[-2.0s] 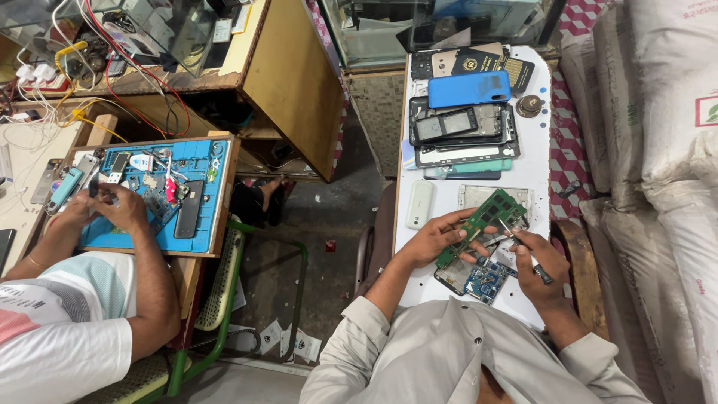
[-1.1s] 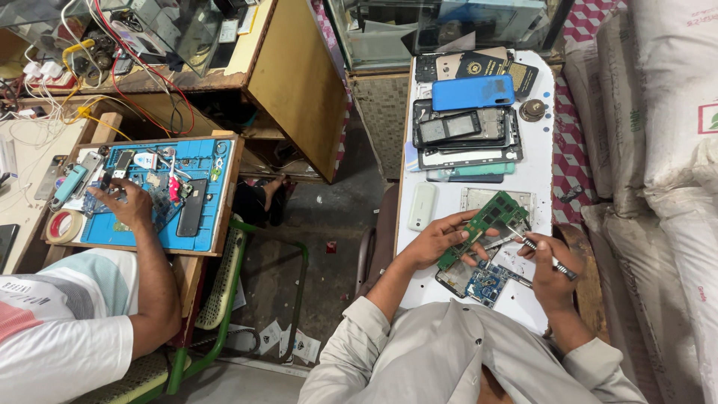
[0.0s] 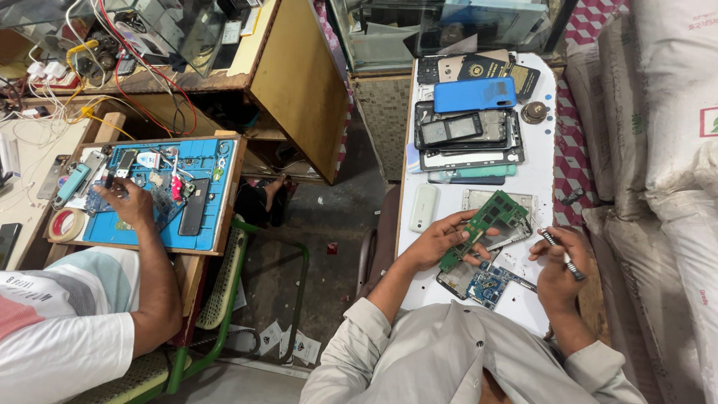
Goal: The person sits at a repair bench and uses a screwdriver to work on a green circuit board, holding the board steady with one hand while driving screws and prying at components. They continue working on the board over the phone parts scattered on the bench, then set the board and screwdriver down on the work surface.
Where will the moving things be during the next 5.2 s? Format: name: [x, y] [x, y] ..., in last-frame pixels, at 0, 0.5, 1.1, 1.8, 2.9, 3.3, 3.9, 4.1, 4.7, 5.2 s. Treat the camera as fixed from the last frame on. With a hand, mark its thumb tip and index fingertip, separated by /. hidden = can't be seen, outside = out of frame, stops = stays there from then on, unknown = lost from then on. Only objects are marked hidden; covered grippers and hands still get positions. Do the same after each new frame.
silver and black screwdriver: [562, 254] [539, 250] [538, 252] [530, 252] [533, 251] [528, 251] [533, 251] [532, 251] [526, 253] [535, 253]
right hand: [553, 248]/[548, 231] [528, 244]/[531, 235] [526, 244]/[529, 234] [521, 245]/[524, 235] [518, 243]/[519, 232] [518, 244]/[518, 233] [521, 241]/[521, 230] [521, 242]/[521, 231] [514, 245]/[514, 234] [528, 242]/[522, 235]

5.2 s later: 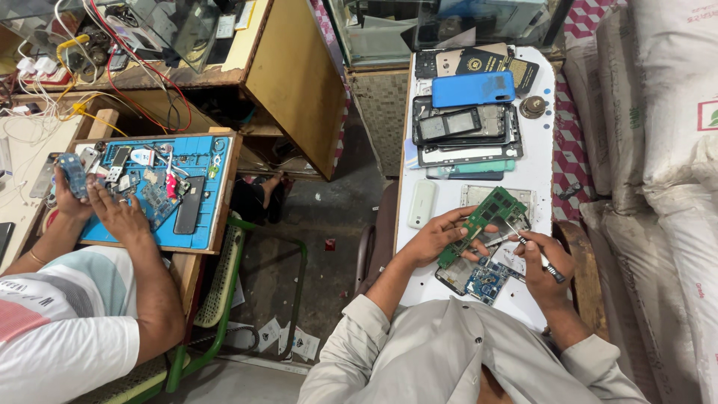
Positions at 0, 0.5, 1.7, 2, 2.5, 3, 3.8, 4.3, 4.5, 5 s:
green circuit board: [484, 219] [484, 219] [486, 220] [482, 216] [495, 185] [497, 181] [487, 182] stops
silver and black screwdriver: [535, 251] [548, 251] [531, 249] [525, 248] [550, 211] [551, 203] [540, 207] [544, 206] stops
left hand: [466, 228]/[482, 207] [467, 228]/[484, 207] [467, 228]/[482, 208] [462, 227]/[476, 204] [475, 195]/[488, 173] [480, 192]/[493, 170] [469, 193]/[485, 171] stops
right hand: [529, 241]/[522, 234] [538, 238]/[534, 230] [519, 242]/[522, 229] [515, 241]/[516, 228] [539, 205]/[542, 194] [538, 197]/[542, 186] [530, 199]/[530, 191] [536, 197]/[536, 188] stops

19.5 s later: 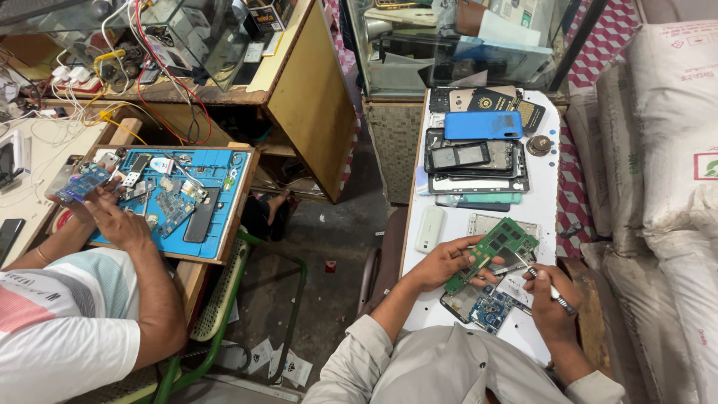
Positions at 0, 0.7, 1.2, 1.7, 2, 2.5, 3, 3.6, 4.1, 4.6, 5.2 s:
right hand: [541, 270]/[530, 268] [558, 275]/[535, 268] [531, 272]/[526, 261] [530, 271]/[525, 267] [529, 272]/[525, 267] [532, 270]/[526, 267] [535, 270]/[529, 265] [530, 271]/[526, 267] [538, 268]/[531, 263] [529, 270]/[523, 266] [530, 271]/[525, 266]

